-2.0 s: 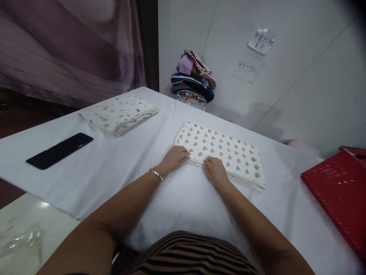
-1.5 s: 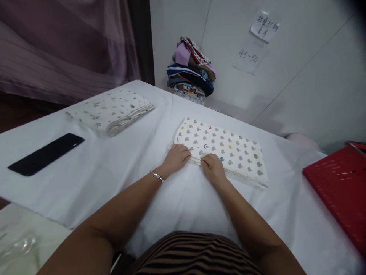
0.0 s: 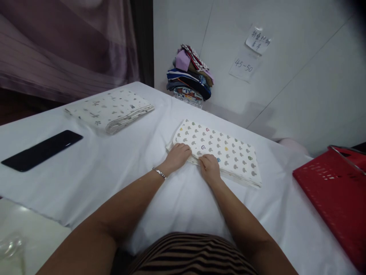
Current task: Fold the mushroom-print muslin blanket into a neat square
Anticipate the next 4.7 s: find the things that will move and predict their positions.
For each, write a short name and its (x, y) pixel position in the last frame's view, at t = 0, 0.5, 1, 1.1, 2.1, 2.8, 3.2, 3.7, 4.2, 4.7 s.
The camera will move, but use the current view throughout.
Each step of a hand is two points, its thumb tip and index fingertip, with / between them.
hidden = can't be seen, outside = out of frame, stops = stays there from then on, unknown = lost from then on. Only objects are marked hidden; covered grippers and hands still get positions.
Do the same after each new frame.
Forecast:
left hand: (189, 154)/(190, 157) (189, 155)/(189, 159) (189, 156)/(188, 158) (189, 156)/(187, 159) (189, 157)/(185, 159) (189, 155)/(186, 156) (185, 158)/(184, 160) (184, 156)/(182, 159) (184, 155)/(183, 157) (184, 148)/(185, 150)

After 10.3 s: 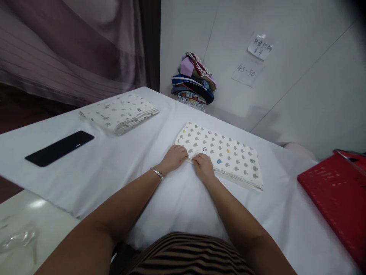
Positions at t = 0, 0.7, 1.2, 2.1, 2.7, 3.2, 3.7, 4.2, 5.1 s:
right hand: (193, 159)/(191, 161) (194, 160)/(191, 161) (194, 158)/(191, 159) (192, 161)/(190, 161) (193, 159)/(190, 160) (192, 159)/(190, 160) (204, 165)/(198, 161) (259, 190)/(254, 184) unknown

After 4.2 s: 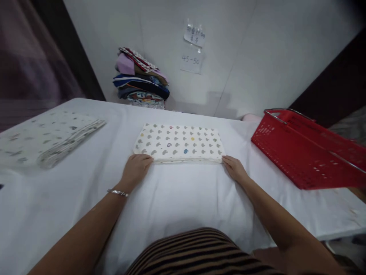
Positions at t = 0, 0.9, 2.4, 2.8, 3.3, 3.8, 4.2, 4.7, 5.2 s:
folded mushroom-print muslin blanket: (180, 144) (181, 143) (186, 145) (189, 146) (190, 148) (208, 151) stops
left hand: (150, 161)/(154, 161) (150, 162)/(154, 161) (179, 160)/(178, 164) (176, 163)/(176, 166) (140, 147)/(135, 147) (174, 169)/(168, 164) (175, 161)/(173, 157) (175, 163)/(180, 159) (171, 155)/(172, 152)

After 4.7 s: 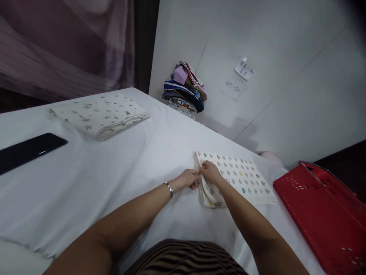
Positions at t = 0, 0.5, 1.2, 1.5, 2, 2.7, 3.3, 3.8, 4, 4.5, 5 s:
folded mushroom-print muslin blanket: (234, 180) (234, 181) (236, 180) (235, 181) (228, 180) (223, 181) (227, 180) (229, 179) (236, 179) stops
left hand: (199, 178)/(202, 175) (196, 167)/(196, 164) (195, 154)/(195, 155) (196, 153)/(196, 155) (198, 152)/(195, 152) (194, 152)/(192, 153) (194, 154)/(194, 152) (193, 155)/(192, 155) (196, 163)/(196, 166) (199, 165)/(197, 168) (201, 162)/(201, 161)
right hand: (200, 168)/(201, 167) (203, 165)/(203, 167) (213, 159)/(210, 158) (223, 159)/(221, 155) (241, 160)/(239, 156) (251, 164)/(251, 167) (248, 163)/(249, 164) (241, 157)/(240, 155) (216, 167)/(212, 167) (204, 171)/(202, 167) (204, 171)/(201, 167)

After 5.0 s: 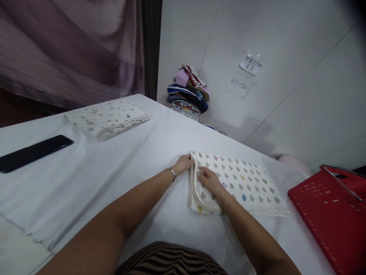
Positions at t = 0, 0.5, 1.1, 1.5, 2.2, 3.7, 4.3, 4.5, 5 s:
left hand: (196, 164)/(196, 162) (196, 166)/(193, 167) (195, 167)/(192, 169) unknown
right hand: (198, 174)/(197, 169) (199, 172)/(197, 168) (197, 174)/(196, 169) (197, 175)/(197, 169) (195, 188)/(195, 176) (202, 162)/(204, 155) (195, 166)/(195, 158) (204, 169)/(204, 161) (226, 186)/(229, 178)

